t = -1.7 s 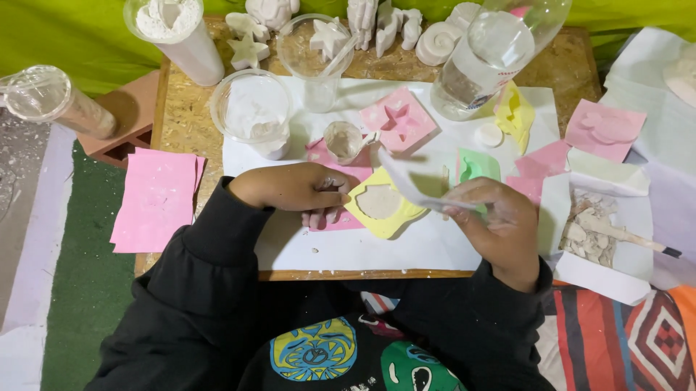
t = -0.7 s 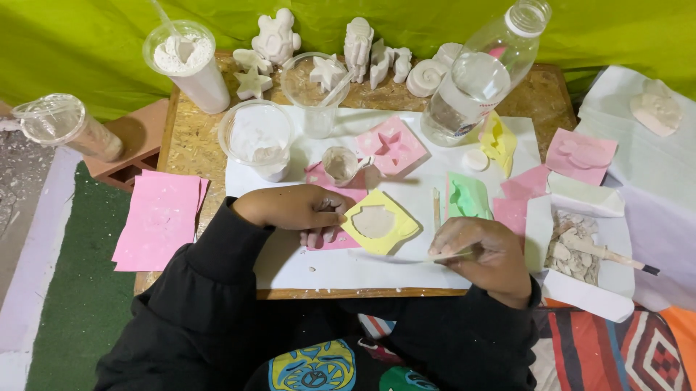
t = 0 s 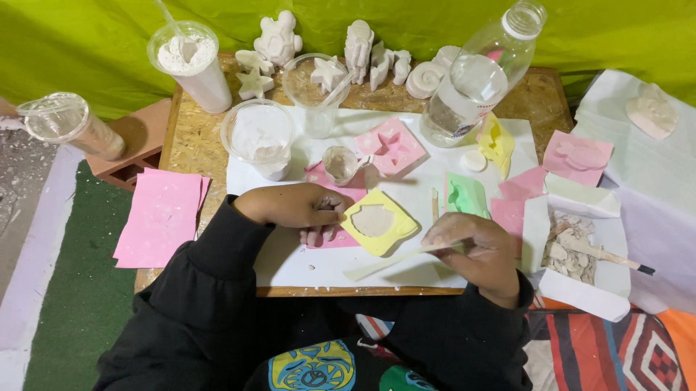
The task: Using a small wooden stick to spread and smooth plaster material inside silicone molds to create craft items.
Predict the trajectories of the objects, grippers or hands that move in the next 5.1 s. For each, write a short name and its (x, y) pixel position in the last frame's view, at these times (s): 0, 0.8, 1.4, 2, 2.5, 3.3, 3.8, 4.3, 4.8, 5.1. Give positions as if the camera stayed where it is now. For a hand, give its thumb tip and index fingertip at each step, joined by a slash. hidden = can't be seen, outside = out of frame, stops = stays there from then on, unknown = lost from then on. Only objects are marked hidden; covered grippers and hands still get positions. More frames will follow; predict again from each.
white paper sheet: (397, 258) (422, 193) (409, 201) (386, 256) (404, 249) (394, 289) (402, 218) (409, 282) (410, 269) (402, 307)
right hand: (429, 251)/(437, 248) (452, 211)/(466, 215) (442, 212)/(451, 211) (421, 256)/(429, 254) (429, 255)/(441, 251) (424, 270)/(430, 268) (437, 232)/(448, 232) (437, 266)/(448, 261) (432, 273)/(437, 267) (430, 272)/(434, 269)

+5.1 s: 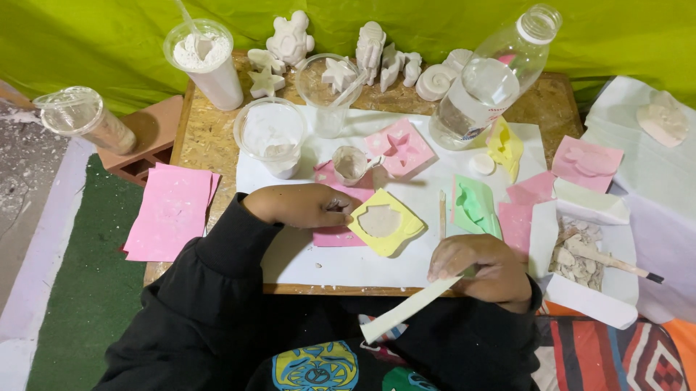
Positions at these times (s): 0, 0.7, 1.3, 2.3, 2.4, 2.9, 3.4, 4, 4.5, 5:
white paper sheet: (411, 307) (401, 285) (412, 298) (411, 271) (422, 210) (417, 295) (416, 265) (413, 233) (406, 229) (408, 222)
right hand: (440, 273)/(444, 271) (432, 272)/(438, 269) (443, 290)/(448, 280) (440, 255)/(450, 251) (457, 220)/(464, 220) (450, 279)/(457, 270) (442, 268)/(453, 264) (440, 240)/(451, 237) (436, 236)/(443, 236) (437, 234)/(445, 232)

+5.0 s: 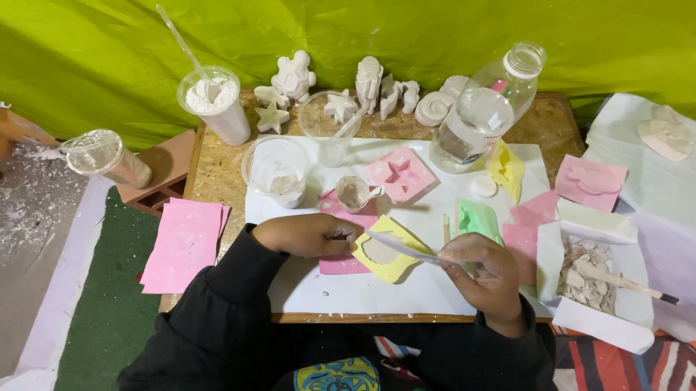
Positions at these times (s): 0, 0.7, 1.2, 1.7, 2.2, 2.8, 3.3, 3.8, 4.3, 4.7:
white paper sheet: (409, 250) (412, 258) (412, 281) (411, 286) (409, 308) (410, 288) (409, 314) (405, 292) (416, 279) (416, 242)
right hand: (438, 261)/(446, 259) (447, 266)/(455, 262) (448, 273)/(453, 271) (446, 277)/(451, 271) (453, 291)/(447, 292) (445, 289)/(453, 281) (439, 300)/(446, 295) (436, 292)/(447, 290) (442, 280)/(449, 277) (445, 259)/(453, 258)

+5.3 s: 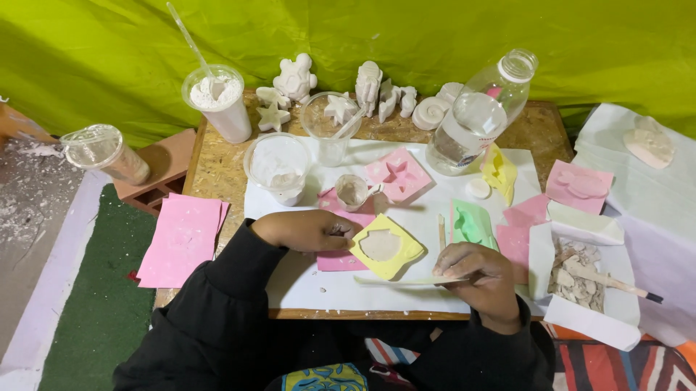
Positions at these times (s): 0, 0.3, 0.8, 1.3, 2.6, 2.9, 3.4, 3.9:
white paper sheet: (405, 283) (408, 259) (402, 286) (393, 307) (398, 285) (402, 289) (401, 314) (416, 246)
right hand: (433, 283)/(446, 280) (437, 266)/(445, 265) (433, 282)/(442, 279) (428, 292)/(433, 296) (431, 286)/(437, 284) (432, 285)/(440, 280) (435, 303)/(444, 300) (445, 268)/(455, 268)

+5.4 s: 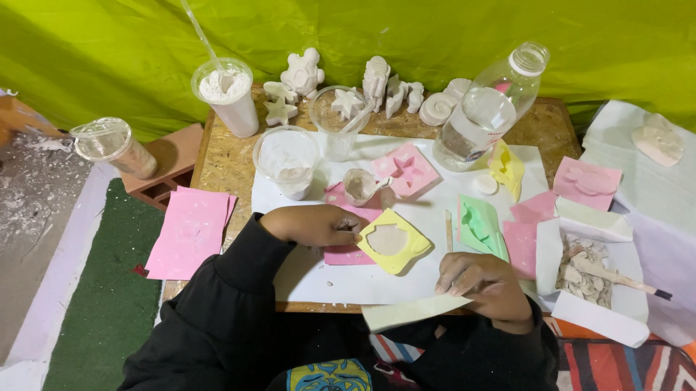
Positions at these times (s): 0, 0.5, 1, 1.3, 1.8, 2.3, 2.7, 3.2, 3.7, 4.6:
white paper sheet: (413, 311) (429, 230) (416, 297) (419, 288) (433, 230) (418, 266) (421, 240) (418, 253) (411, 305) (418, 287)
left hand: (362, 237)/(354, 243) (361, 237)/(351, 245) (358, 239)/(364, 246) (363, 235)/(353, 244) (360, 237)/(351, 245) (356, 238)/(366, 246) (355, 239)/(358, 247) (355, 238)/(362, 247) (356, 239)/(365, 244) (356, 239)/(370, 242)
right hand: (443, 301)/(453, 300) (458, 254)/(472, 257) (448, 285)/(457, 282) (446, 286)/(460, 279) (459, 249)/(473, 254) (452, 270)/(458, 268) (452, 263)/(463, 260) (451, 262)/(458, 257) (443, 294)/(455, 292) (449, 294)/(457, 286)

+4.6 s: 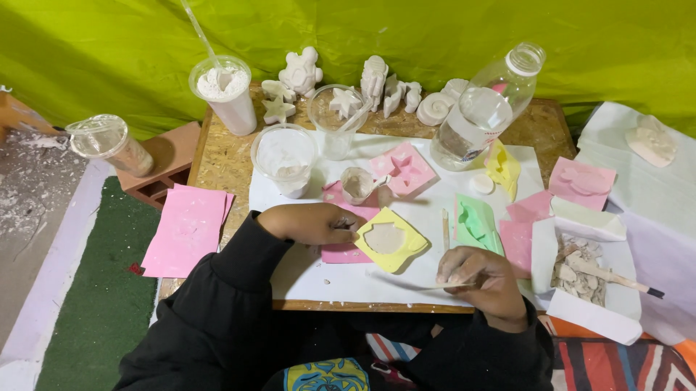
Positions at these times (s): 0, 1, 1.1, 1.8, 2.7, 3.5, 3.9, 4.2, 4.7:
white paper sheet: (415, 285) (424, 311) (423, 256) (416, 289) (420, 296) (434, 240) (415, 266) (426, 233) (410, 274)
left hand: (354, 237)/(367, 240) (359, 235)/(348, 243) (357, 235)/(347, 243) (354, 237)/(361, 243) (355, 237)/(362, 243) (353, 237)/(361, 244) (355, 237)/(359, 244) (354, 237)/(358, 244) (358, 233)/(348, 244)
right hand: (446, 292)/(454, 284) (452, 297)/(463, 289) (455, 267)/(468, 266) (447, 292)/(455, 285) (457, 294)/(462, 285) (463, 258)/(476, 250) (451, 267)/(458, 260) (453, 244)/(466, 243) (438, 274)/(452, 270)

